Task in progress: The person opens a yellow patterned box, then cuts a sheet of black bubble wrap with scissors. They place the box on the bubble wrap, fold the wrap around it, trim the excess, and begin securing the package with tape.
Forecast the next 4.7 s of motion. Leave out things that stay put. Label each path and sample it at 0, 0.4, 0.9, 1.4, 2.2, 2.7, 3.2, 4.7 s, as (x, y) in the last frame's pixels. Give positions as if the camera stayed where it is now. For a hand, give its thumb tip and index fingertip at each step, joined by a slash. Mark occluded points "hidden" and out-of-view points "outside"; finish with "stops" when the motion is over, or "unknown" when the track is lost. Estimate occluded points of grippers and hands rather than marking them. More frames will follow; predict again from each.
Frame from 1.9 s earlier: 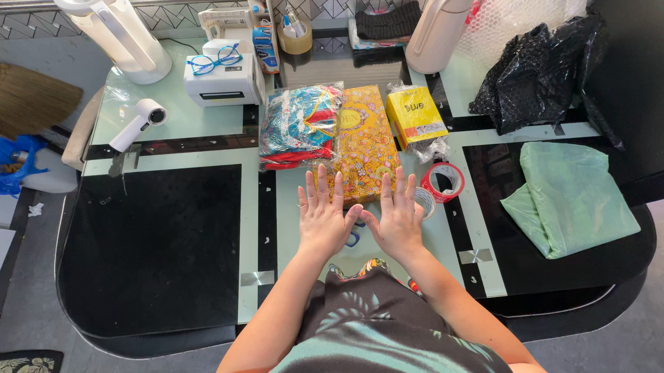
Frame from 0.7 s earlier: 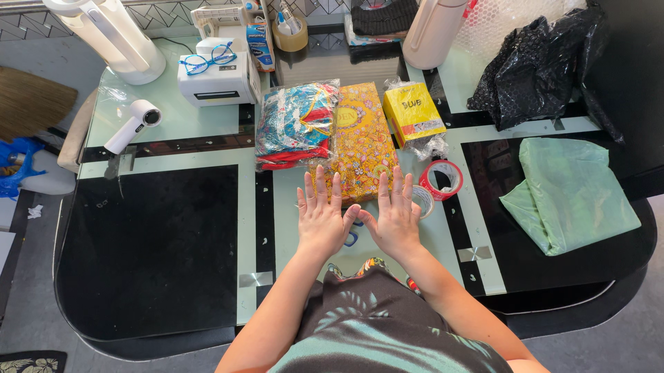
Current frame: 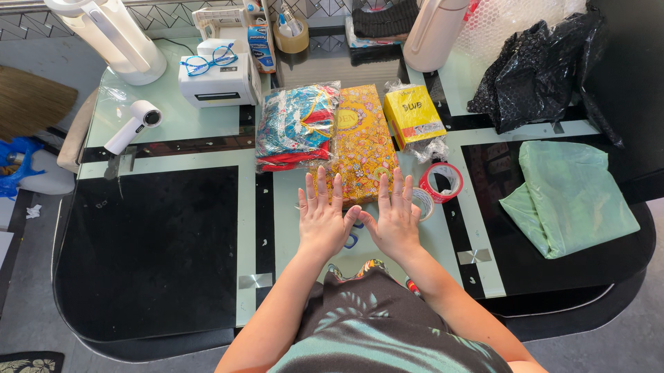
yellow floral patterned box: (361, 143) (361, 143) (361, 143) (357, 139) (380, 101) (431, 67) (262, 201) (271, 248)
bagged blue and red clothing: (298, 126) (298, 126) (298, 126) (298, 126) (296, 102) (322, 102) stops
blue-handled scissors: (352, 232) (352, 232) (352, 232) (352, 232) (352, 232) (352, 232) (346, 247) (322, 229)
left hand: (359, 207)/(335, 176) (359, 205)/(335, 174) (330, 189)/(292, 177) (321, 161)/(315, 178) (304, 130)/(310, 131) (336, 88)/(378, 107) (236, 250)/(248, 229) (264, 287)/(266, 282)
right hand: (357, 214)/(386, 176) (357, 214)/(387, 175) (397, 171)/(425, 158) (395, 150)/(390, 159) (417, 141)/(417, 129) (478, 140)/(461, 120) (333, 233)/(333, 207) (340, 227)/(343, 238)

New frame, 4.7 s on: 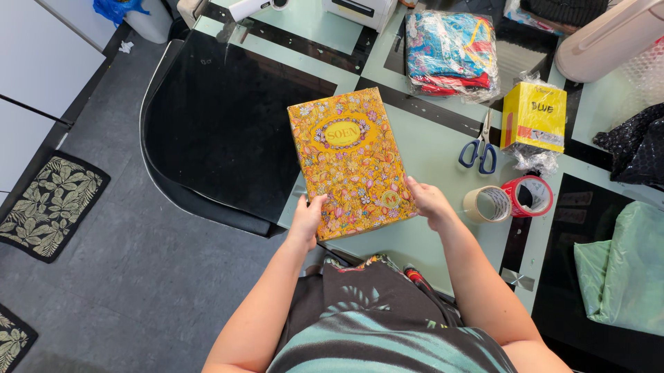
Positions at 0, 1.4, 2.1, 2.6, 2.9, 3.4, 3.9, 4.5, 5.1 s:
yellow floral patterned box: (351, 163) (339, 78) (353, 82) (355, 136) (348, 156) stops
left hand: (322, 195)/(322, 192) (258, 53)/(280, 71) (267, 69)/(300, 88) (303, 159)/(324, 159) (317, 204)/(327, 207) (318, 215)/(315, 222) (317, 224)/(317, 224) (316, 227)/(318, 229) (305, 226)/(307, 227)
right hand: (410, 178)/(404, 190) (407, 33)/(405, 74) (417, 37)/(420, 76) (422, 131)/(427, 145) (410, 180)/(407, 188) (403, 191)/(403, 200) (407, 199)/(404, 202) (411, 203)/(404, 207) (402, 212)/(398, 217)

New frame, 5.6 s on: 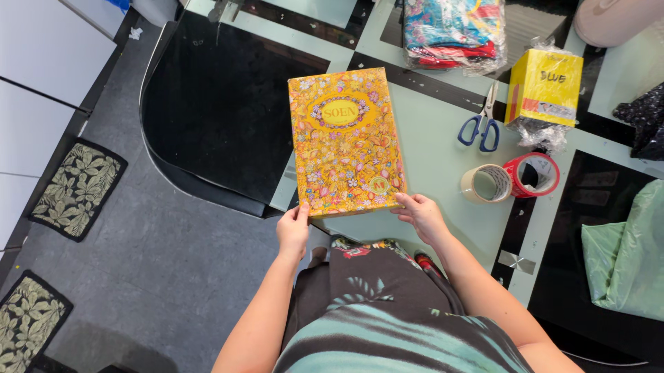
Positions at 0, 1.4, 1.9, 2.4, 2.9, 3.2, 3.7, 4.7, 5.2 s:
yellow floral patterned box: (347, 141) (346, 139) (342, 132) (363, 131) stops
black bubble wrap sheet: (641, 122) (641, 122) (641, 122) (641, 122) (641, 122) outside outside outside (601, 107)
clear bubble wrap sheet: (649, 52) (649, 52) (649, 52) (649, 52) (649, 52) (649, 52) (649, 52) outside outside
left hand: (306, 204)/(306, 206) (342, 146)/(315, 106) (374, 156)/(371, 128) unknown
right hand: (399, 194)/(399, 202) (363, 166)/(386, 133) (366, 168)/(388, 136) (594, 180)/(634, 168) (655, 141)/outside (660, 121)/outside outside outside outside

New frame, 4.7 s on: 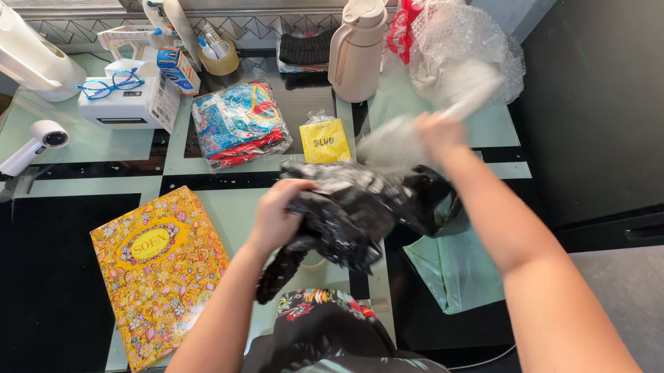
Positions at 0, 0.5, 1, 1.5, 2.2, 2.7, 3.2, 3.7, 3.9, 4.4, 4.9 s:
blue-handled scissors: (292, 191) (292, 191) (292, 191) (292, 191) (295, 190) (235, 218) (206, 259) (212, 256) (211, 255) (186, 262) (198, 251)
black bubble wrap sheet: (351, 212) (304, 195) (282, 241) (176, 262) (196, 265) (196, 259) (195, 246) (197, 244) (198, 246) (199, 242) (208, 250)
clear bubble wrap sheet: (425, 122) (475, 119) (418, 136) stops
left hand: (298, 207)/(308, 185) (246, 203)/(266, 193) (222, 268)/(212, 243) (97, 324)/(58, 316) (132, 330)/(97, 315) (143, 322)/(113, 309) (79, 320)/(29, 265) (92, 304)/(67, 297) (83, 294)/(67, 291) (144, 301)/(117, 268) (129, 279)/(125, 275)
right hand: (429, 127)/(429, 123) (452, 173)/(445, 166) (314, 201)/(318, 162) (185, 284)/(172, 245) (284, 213)/(295, 206) (220, 244)/(231, 215) (188, 283)/(195, 252) (182, 282)/(202, 251) (180, 279)/(202, 249) (164, 277)/(182, 248) (184, 258)/(197, 243)

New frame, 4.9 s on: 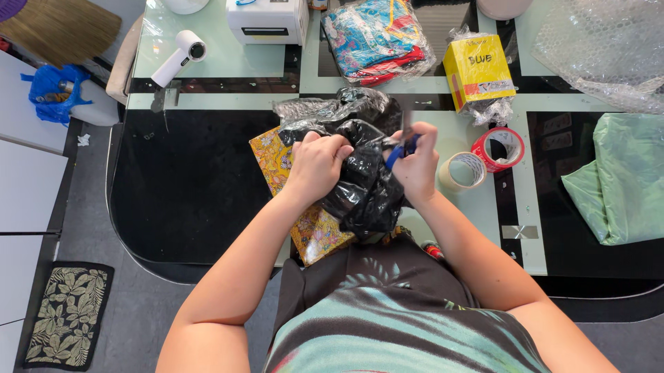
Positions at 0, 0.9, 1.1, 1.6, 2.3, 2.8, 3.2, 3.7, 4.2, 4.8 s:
blue-handled scissors: (404, 140) (412, 130) (429, 129) (430, 195) (434, 148) (415, 119) (450, 99) (395, 124) (369, 154) (403, 122)
black bubble wrap sheet: (358, 161) (362, 162) (359, 160) (359, 157) (357, 162) (370, 154) (367, 155) (361, 153) (349, 140) (347, 151)
left hand: (355, 155)/(347, 153) (378, 151)/(375, 140) (362, 153)/(361, 139) (365, 165)/(351, 152) (354, 172)/(367, 132) (347, 162)/(304, 98) (310, 147)/(309, 110) (329, 141)/(323, 124) (345, 150)/(325, 136) (355, 160)/(337, 160)
right hand: (385, 147)/(411, 129) (391, 139)/(419, 121) (419, 147)/(425, 111) (429, 213)/(410, 187) (419, 173)/(427, 141) (403, 132)/(417, 112) (438, 102)/(455, 82) (375, 132)/(399, 113) (352, 159)/(369, 146) (393, 135)/(408, 114)

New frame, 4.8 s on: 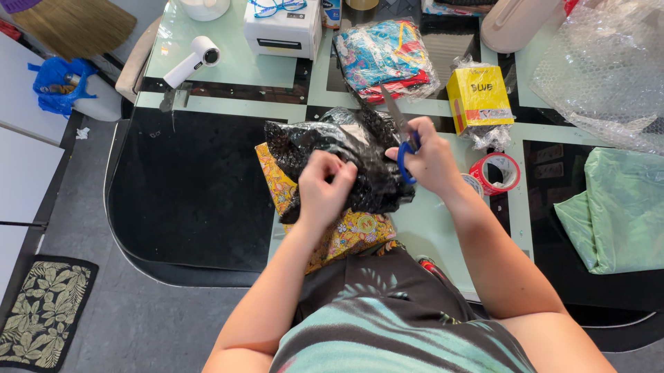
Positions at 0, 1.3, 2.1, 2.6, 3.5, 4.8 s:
blue-handled scissors: (405, 138) (413, 139) (430, 208) (424, 204) (455, 140) (424, 160)
black bubble wrap sheet: (348, 161) (358, 177) (363, 176) (362, 180) (368, 178) (365, 142)
left hand: (355, 170)/(337, 168) (373, 171)/(363, 155) (367, 182)/(375, 152) (380, 192)/(390, 156) (374, 194)/(370, 158) (342, 164)/(308, 113)
right hand: (392, 150)/(409, 131) (394, 153)/(413, 132) (430, 229)/(413, 216) (420, 224)/(410, 214) (421, 169)/(434, 142) (403, 183)/(414, 158)

